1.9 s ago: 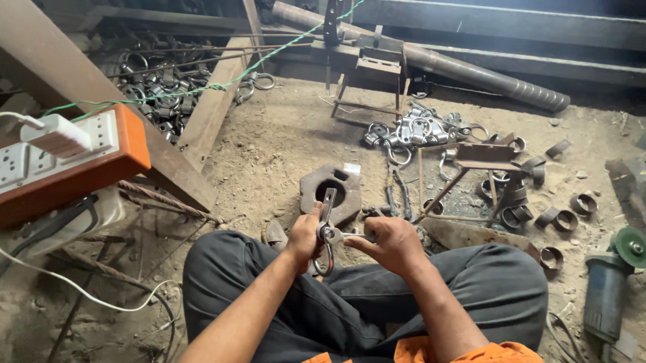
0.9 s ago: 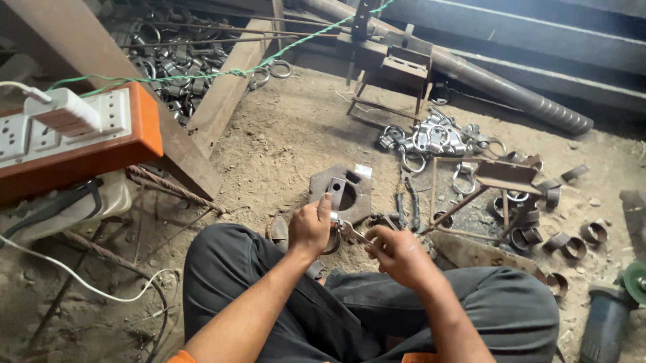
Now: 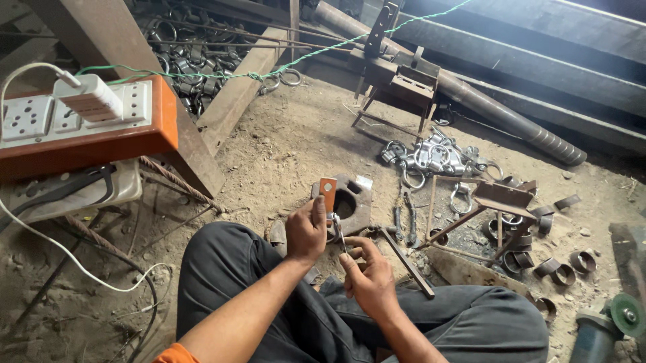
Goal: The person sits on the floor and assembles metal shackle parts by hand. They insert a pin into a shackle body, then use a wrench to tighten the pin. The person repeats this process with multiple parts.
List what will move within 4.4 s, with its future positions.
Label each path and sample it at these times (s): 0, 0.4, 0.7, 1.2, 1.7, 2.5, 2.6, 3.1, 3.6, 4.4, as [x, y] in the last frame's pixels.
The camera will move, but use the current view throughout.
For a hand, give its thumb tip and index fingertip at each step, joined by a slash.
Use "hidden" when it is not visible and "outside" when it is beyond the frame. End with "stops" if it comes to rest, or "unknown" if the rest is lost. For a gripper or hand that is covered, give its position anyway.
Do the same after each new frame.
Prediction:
steel U-shaped shackle bow: [332, 234] [334, 242] [327, 276] [334, 268] [336, 268] [337, 267] [337, 267] [338, 267] [338, 266] [344, 259]
flat steel strap with rolled eye: [327, 198] [327, 199] [341, 239] [344, 219] [347, 219] [347, 219] [348, 218] [347, 220] [347, 219] [339, 212]
small open-ended wrench: [342, 240] [346, 236] [366, 245] [367, 254] [364, 252] [364, 251] [366, 251] [385, 244] [370, 246] [373, 244]
left hand: [321, 197]/[321, 218] [317, 195]/[326, 222] [344, 219]/[337, 249] [336, 214]/[338, 240] [340, 217]/[345, 240] [342, 217]/[347, 240] [342, 217]/[347, 239] [343, 218]/[346, 241] [343, 218]/[348, 240] [335, 210]/[341, 228]
right hand: [342, 257]/[344, 243] [351, 247]/[351, 242] [364, 249]/[373, 242] [351, 249]/[358, 245] [349, 251]/[355, 242] [354, 246]/[358, 243] [358, 244]/[360, 241] [366, 238]/[363, 242] [359, 243]/[359, 247] [356, 246]/[354, 247]

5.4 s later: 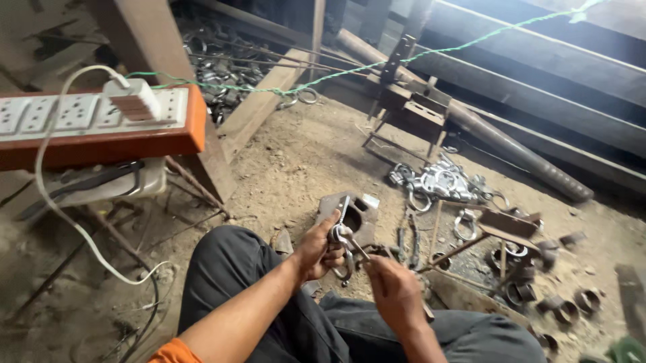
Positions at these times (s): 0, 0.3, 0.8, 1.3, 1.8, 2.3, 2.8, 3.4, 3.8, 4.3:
steel U-shaped shackle bow: [343, 262] [347, 263] [344, 260] [347, 261] [349, 262] [363, 263] [362, 271] [366, 267] [384, 256] [373, 263]
flat steel strap with rolled eye: [341, 216] [343, 215] [335, 212] [336, 214] [339, 214] [353, 217] [367, 230] [382, 232] [403, 229] [387, 232]
small open-ended wrench: [360, 251] [362, 246] [393, 240] [371, 252] [386, 238] [383, 240] [383, 250] hidden hidden hidden
steel bolt pin: [336, 234] [337, 234] [336, 231] [340, 234] [347, 237] [360, 240] [358, 248] [362, 248] [344, 246] [334, 241]
left hand: [335, 212]/[339, 236] [334, 212]/[342, 235] [331, 214]/[341, 234] [331, 212]/[336, 234] [337, 221]/[352, 236] [350, 231]/[362, 230] [362, 253]/[368, 240] [358, 246]/[358, 245] [344, 240]/[342, 241] [353, 241]/[352, 237]
right hand: [377, 264]/[375, 259] [380, 262]/[379, 256] [389, 258]/[381, 251] [381, 260]/[379, 258] [378, 255]/[372, 257] [376, 256]/[370, 259] [367, 260]/[366, 251] [379, 257]/[375, 252] [395, 252]/[392, 246] [382, 256]/[378, 251]

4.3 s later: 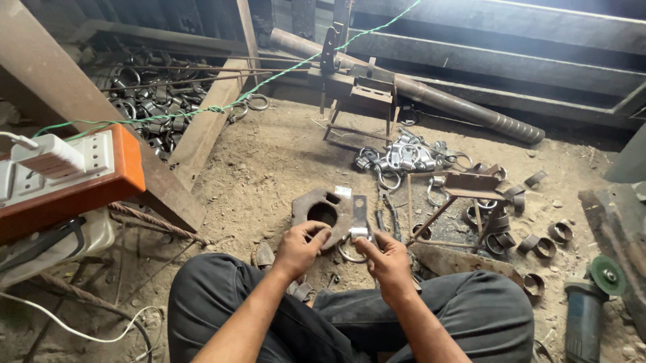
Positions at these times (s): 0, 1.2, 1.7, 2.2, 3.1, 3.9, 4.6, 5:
steel U-shaped shackle bow: [352, 250] hidden [340, 274] stops
flat steel strap with rolled eye: [359, 216] [311, 223] [323, 230] [337, 234] [315, 231] stops
metal-handled hammer: [401, 279] [401, 279] [401, 279] [401, 279] [392, 230] [340, 263] [325, 248] [327, 256]
left hand: [329, 233]/[328, 229] [314, 223]/[308, 214] [329, 231]/[322, 223] [327, 243]/[330, 238] [314, 238]/[310, 239] [307, 242]/[306, 244] stops
right hand: [359, 241]/[356, 237] [341, 263]/[341, 250] [350, 240]/[345, 233] [359, 234]/[350, 240] [381, 233]/[386, 227] [354, 260]/[349, 253] [356, 257]/[351, 245] [350, 264]/[349, 247]

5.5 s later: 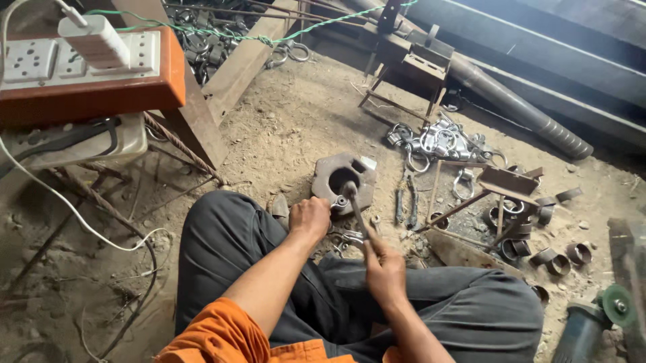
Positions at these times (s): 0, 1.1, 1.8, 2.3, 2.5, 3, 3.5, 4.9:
steel U-shaped shackle bow: [351, 240] [351, 240] [351, 240] [351, 240] [351, 240] [351, 240] [351, 240] [386, 225]
metal-handled hammer: [358, 215] [371, 211] [353, 214] [374, 210] [381, 209] [374, 208] [389, 200] [396, 185]
left hand: [319, 212]/[321, 213] [332, 210]/[322, 210] [323, 219]/[323, 216] [324, 218]/[323, 216] [326, 206]/[321, 207] [329, 206]/[326, 188] [336, 248]/[332, 244] [374, 198]/[379, 198]
right hand: [364, 243]/[364, 226] [369, 238]/[375, 224] [366, 237]/[367, 222] [374, 239]/[382, 226] [385, 234]/[392, 217] [389, 232]/[390, 217] [396, 220]/[400, 214] [388, 217]/[379, 229]

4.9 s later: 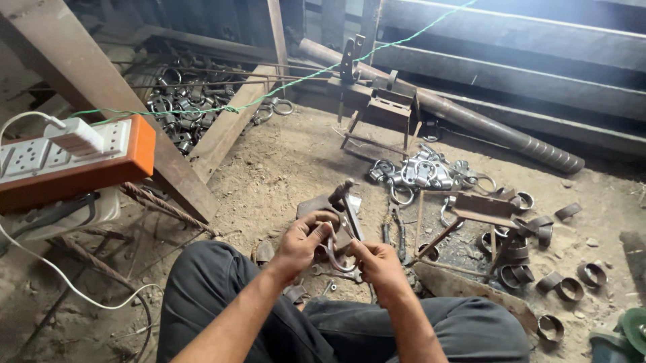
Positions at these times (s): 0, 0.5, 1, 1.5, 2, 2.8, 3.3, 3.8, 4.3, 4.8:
steel U-shaped shackle bow: [340, 252] [347, 238] [340, 235] [339, 234] [341, 242] [328, 210] [333, 212] stops
metal-handled hammer: [350, 212] [381, 228] [377, 222] [372, 224] [373, 229] [377, 216] [354, 224] [362, 225] [360, 216] [396, 210]
left hand: [330, 226]/[337, 226] [336, 243]/[343, 243] [328, 239]/[336, 238] [327, 237]/[334, 236] [341, 257]/[336, 246] [318, 203]/[321, 200] [327, 209]/[328, 213] [329, 208]/[328, 207] stops
right hand: [353, 243]/[347, 255] [371, 232]/[359, 237] [377, 231]/[374, 225] [360, 234]/[352, 239] [353, 239]/[348, 246] [362, 239]/[374, 228] [351, 249]/[357, 235] [358, 246]/[364, 230] [362, 242]/[365, 228] [384, 236]/[388, 225]

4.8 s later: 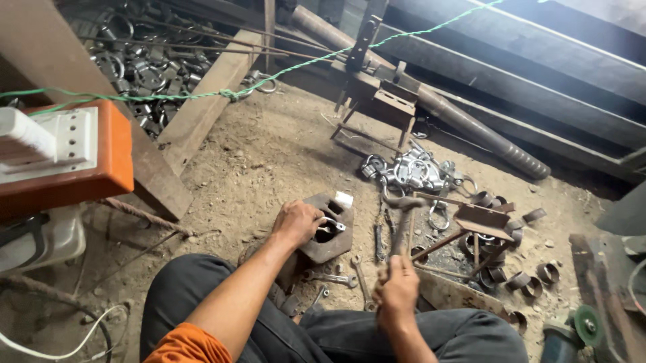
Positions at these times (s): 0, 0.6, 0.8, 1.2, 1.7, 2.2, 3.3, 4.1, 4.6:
steel U-shaped shackle bow: [329, 223] [344, 231] [351, 242] [359, 251] [332, 225] [330, 227] [327, 232] [327, 245] [322, 221]
metal-handled hammer: [403, 230] [386, 230] [394, 232] [402, 248] [393, 235] [361, 248] [388, 249] [358, 283] [359, 321]
left hand: [326, 219]/[323, 215] [340, 218]/[345, 215] [350, 228]/[354, 225] [350, 250]/[350, 246] [320, 224]/[323, 222] [318, 224]/[321, 224] [317, 226]/[318, 227] [315, 255]/[321, 246] [308, 227]/[310, 232]
right hand: [391, 259]/[392, 244] [367, 257]/[372, 240] [374, 257]/[368, 254] [381, 259]/[376, 256] [381, 257]/[395, 243] [377, 273]/[396, 246] [375, 269]/[392, 248] [343, 297]/[355, 280] [349, 286]/[354, 268]

